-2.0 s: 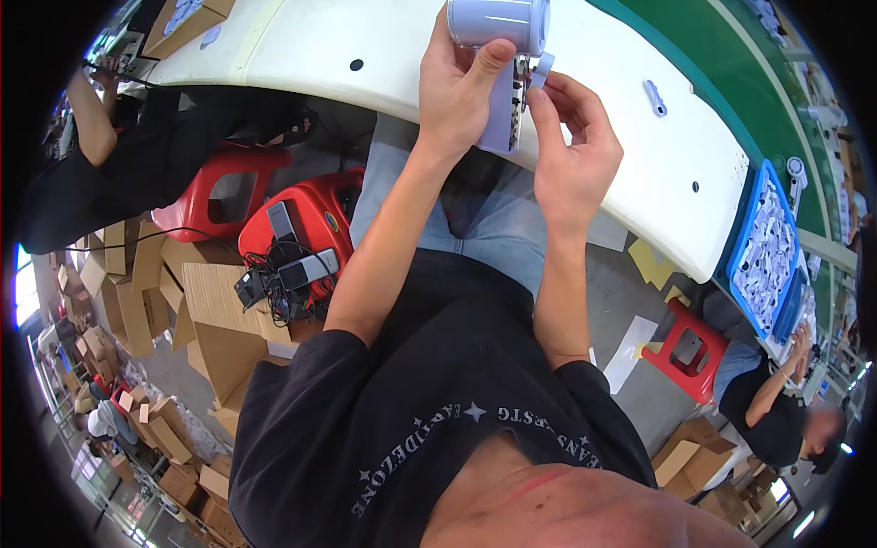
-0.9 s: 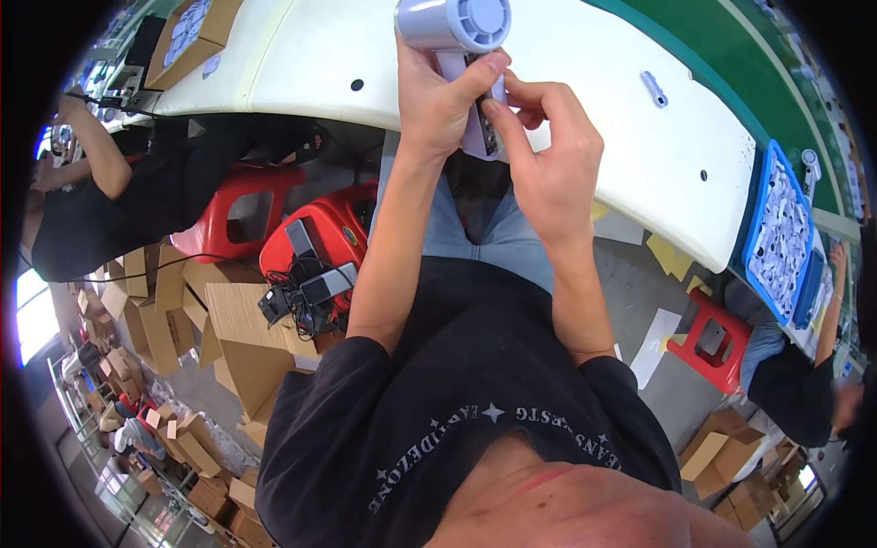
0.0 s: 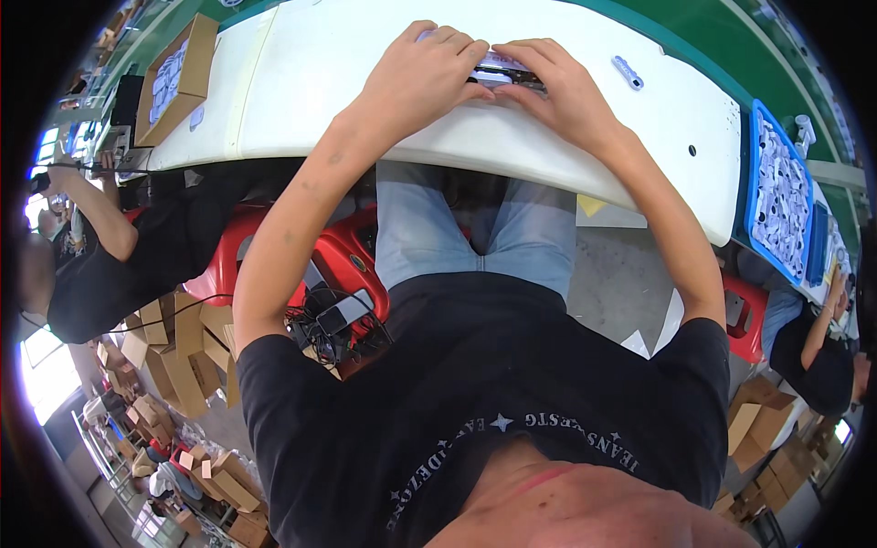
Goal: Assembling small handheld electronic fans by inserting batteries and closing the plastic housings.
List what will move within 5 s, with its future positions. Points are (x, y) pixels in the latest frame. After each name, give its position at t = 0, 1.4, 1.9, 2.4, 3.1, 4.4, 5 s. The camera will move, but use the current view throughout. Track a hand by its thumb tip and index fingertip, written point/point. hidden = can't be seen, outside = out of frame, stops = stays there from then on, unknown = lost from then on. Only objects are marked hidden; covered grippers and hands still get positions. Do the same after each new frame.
lavender handheld fan: (482, 68) (488, 72) (485, 68) (481, 0) outside outside outside
small lavender handle cover: (489, 77) (488, 81) (490, 70) (489, 20) outside outside outside
left hand: (481, 87)/(477, 44) (473, 78)/(473, 53) (471, 76)/(466, 50) (432, 23)/(414, 15) outside outside outside
right hand: (503, 86)/(496, 47) (506, 86)/(500, 49) (502, 81)/(499, 43) (501, 52)/(501, 25) (530, 3)/outside (520, 3)/outside outside

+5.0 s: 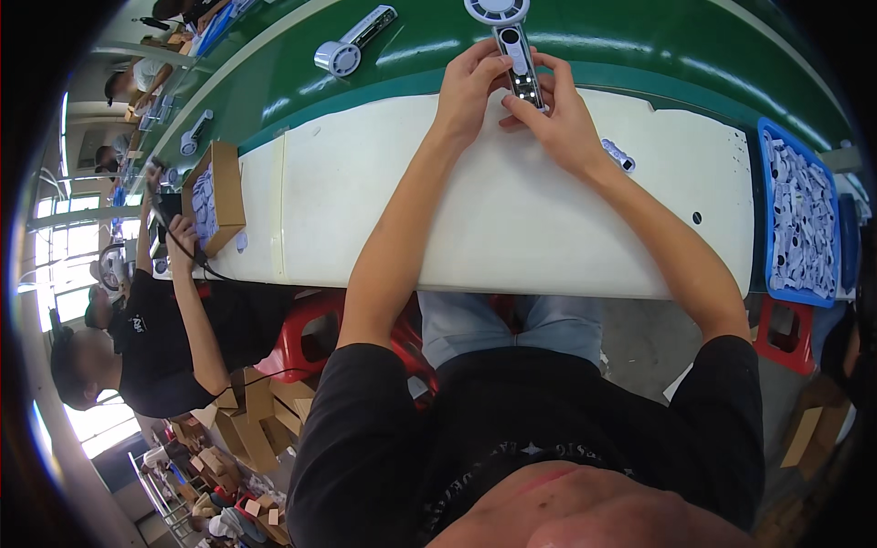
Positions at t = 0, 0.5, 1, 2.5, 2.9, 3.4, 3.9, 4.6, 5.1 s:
lavender handheld fan: (510, 41) (498, 55) (469, 64) (597, 24) (584, 159) stops
lavender handheld fan: (352, 44) (352, 44) (352, 44) (406, 219) (402, 228) (424, 217) (422, 214) (407, 232) (446, 236)
small lavender handle cover: (514, 51) (523, 60) (523, 73) (606, 12) (614, 26) hidden hidden hidden hidden
small lavender handle cover: (619, 156) (619, 156) (619, 156) (619, 156) (619, 156) (619, 156) (536, 186) (503, 208) (474, 226)
left hand: (507, 60)/(518, 51) (526, 71)/(503, 56) (532, 62)/(521, 63) (349, 168)/(364, 140) (358, 174)/(381, 161) (402, 178)/(412, 152) (384, 197)/(407, 161) (403, 221)/(367, 187) (439, 227)/(410, 185)
right hand: (509, 95)/(525, 60) (539, 69)/(529, 78) (538, 66)/(524, 74) (597, 19)/(612, 10) (607, 99)/(618, 85) (614, 142)/(599, 127) (548, 176)/(541, 164) (510, 224)/(512, 194) (481, 232)/(490, 198)

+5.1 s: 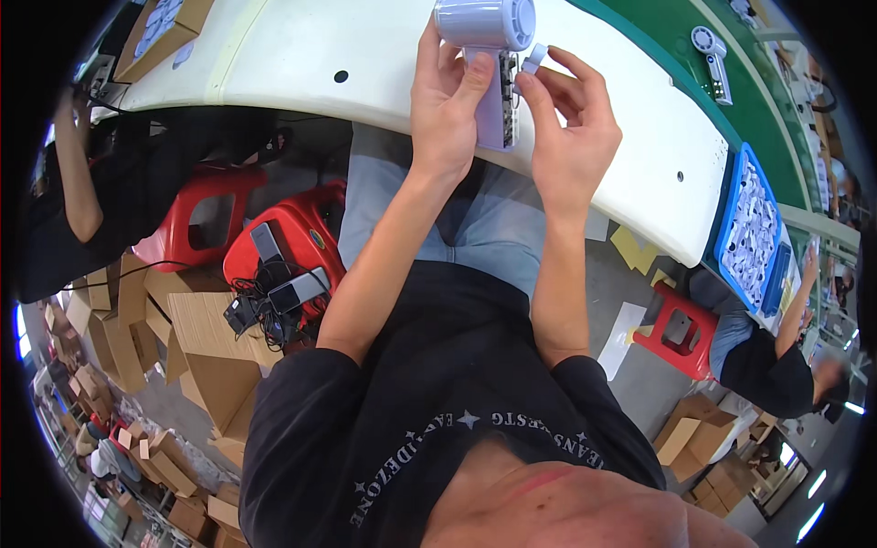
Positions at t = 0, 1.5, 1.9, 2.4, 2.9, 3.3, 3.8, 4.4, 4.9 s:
lavender handheld fan: (491, 62) (512, 66) (477, 53) (450, 44) (506, 61) (517, 62) (527, 60) (516, 59) (519, 55)
small lavender handle cover: (532, 63) (526, 75) (488, 79) (457, 69) (501, 77) (513, 82) (524, 79) (519, 74) (514, 69)
left hand: (489, 50)/(460, 11) (516, 49)/(489, 4) (507, 56)/(458, 23) (450, 43)/outside (498, 76)/(520, 24) (508, 82)/(522, 45) (503, 79)/(517, 43) (502, 79)/(511, 44) (511, 74)/(509, 44)
right hand: (523, 78)/(545, 55) (525, 95)/(536, 68) (502, 99)/(502, 76) (468, 105)/(485, 62) (531, 92)/(535, 51) (534, 97)/(537, 56) (536, 93)/(540, 50) (526, 87)/(526, 56) (531, 85)/(534, 48)

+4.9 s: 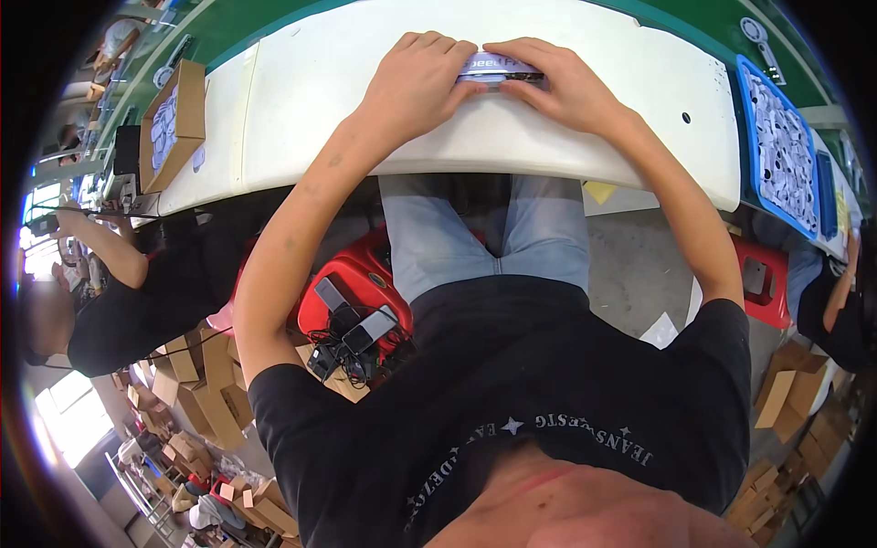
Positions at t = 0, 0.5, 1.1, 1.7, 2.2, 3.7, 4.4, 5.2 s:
lavender handheld fan: (471, 66) (481, 57) outside hidden hidden hidden hidden hidden
lavender handheld fan: outside outside outside outside (420, 5) (413, 44) (433, 47) (418, 45)
small lavender handle cover: (480, 78) (480, 75) outside outside outside hidden hidden hidden
handful of lavender handle covers: hidden hidden hidden hidden (762, 115) (582, 38) stops
handful of lavender handle covers: hidden hidden hidden hidden hidden hidden (761, 106) (749, 52)
left hand: (481, 83)/(467, 55) (478, 84)/(473, 39) (376, 40)/(344, 22) outside outside (361, 11)/(382, 11) (355, 12)/(380, 7) (355, 14)/(372, 2)
right hand: (506, 85)/(491, 49) (509, 80)/(492, 46) outside (776, 148)/(781, 132) (755, 110)/(766, 97) (756, 79)/(766, 69) (752, 105)/(762, 87) (754, 50)/(752, 40)

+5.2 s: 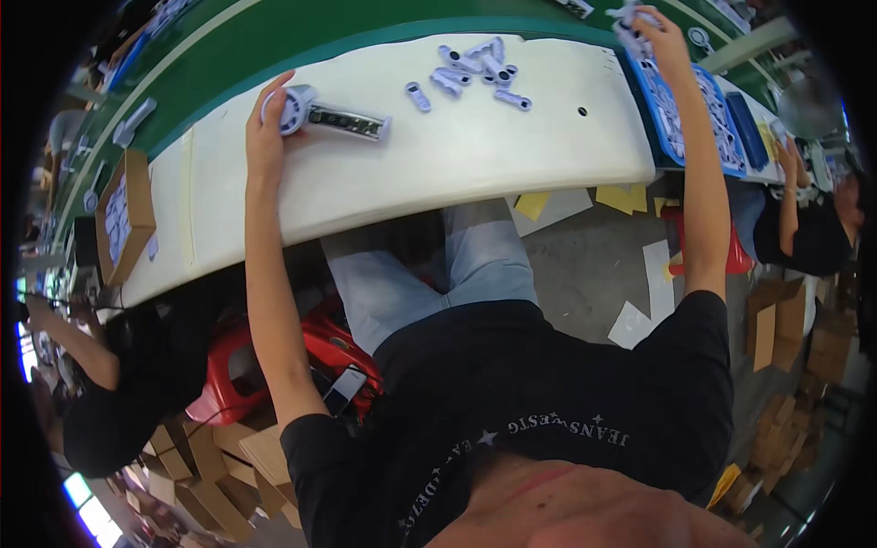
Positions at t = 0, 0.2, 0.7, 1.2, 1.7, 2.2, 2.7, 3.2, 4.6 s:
lavender handheld fan: (322, 116) (322, 115) (321, 119) (322, 124) (328, 104) (353, 78) (347, 110) (329, 114) (327, 88)
handful of lavender handle covers: (632, 26) (533, 36) (547, 69) (538, 71) (538, 71) (538, 71) (538, 71) (538, 71) hidden
handful of lavender handle covers: hidden hidden hidden hidden (689, 74) (694, 58) (682, 48) (539, 42) hidden
left hand: (269, 96)/(282, 81) (278, 91)/(295, 81) (277, 93)/(298, 85) (274, 97)/(296, 90) (295, 80)/(307, 74) (323, 60)/(336, 64) (303, 89)/(313, 92) (285, 93)/(304, 86) (353, 91)/(308, 102)
right hand: (636, 22)/(632, 13) (534, 52)/(525, 31) (555, 81)/(538, 44) (672, 101)/(679, 86) (681, 89)/(675, 75) (675, 54)/(697, 69) (682, 45)/(683, 47) (529, 44)/(529, 31) (391, 74)/(387, 62)

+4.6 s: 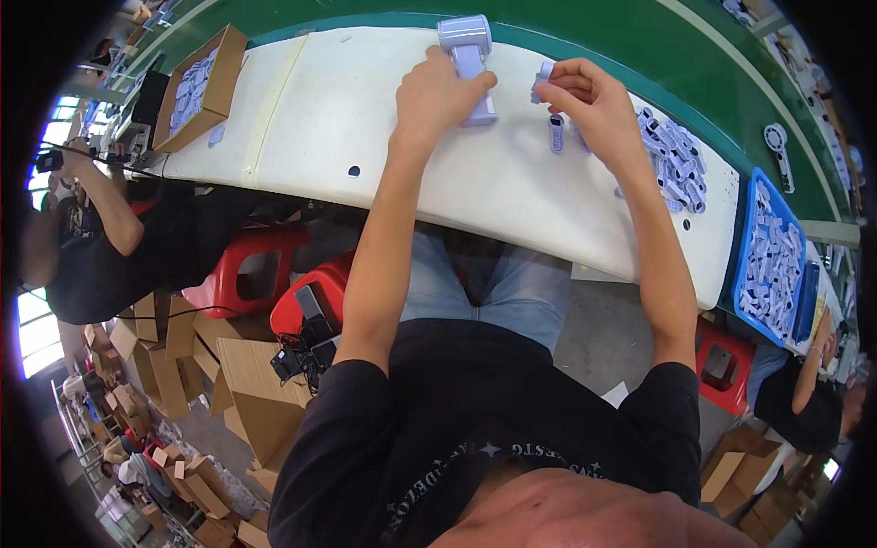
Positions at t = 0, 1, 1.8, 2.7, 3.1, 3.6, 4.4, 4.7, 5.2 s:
lavender handheld fan: (469, 66) (468, 97) (473, 73) (494, 88) (499, 89) (455, 78) (487, 89) stops
small lavender handle cover: (543, 82) (504, 102) (523, 82) (529, 88) (532, 91) (535, 91) (524, 98) (520, 99) (514, 98)
left hand: (494, 84)/(442, 68) (453, 100)/(487, 100) (445, 89)/(477, 80) (481, 81)/(510, 94) (484, 82)/(515, 98) (423, 77)/(466, 78) (472, 85)/(502, 93) (475, 87)/(502, 93) (495, 88)/(494, 91)
right hand: (543, 93)/(543, 76) (506, 112)/(507, 80) (511, 98)/(514, 70) (527, 98)/(532, 72) (533, 97)/(537, 71) (541, 96)/(553, 64) (523, 108)/(530, 78) (522, 110)/(526, 81) (517, 112)/(521, 83)

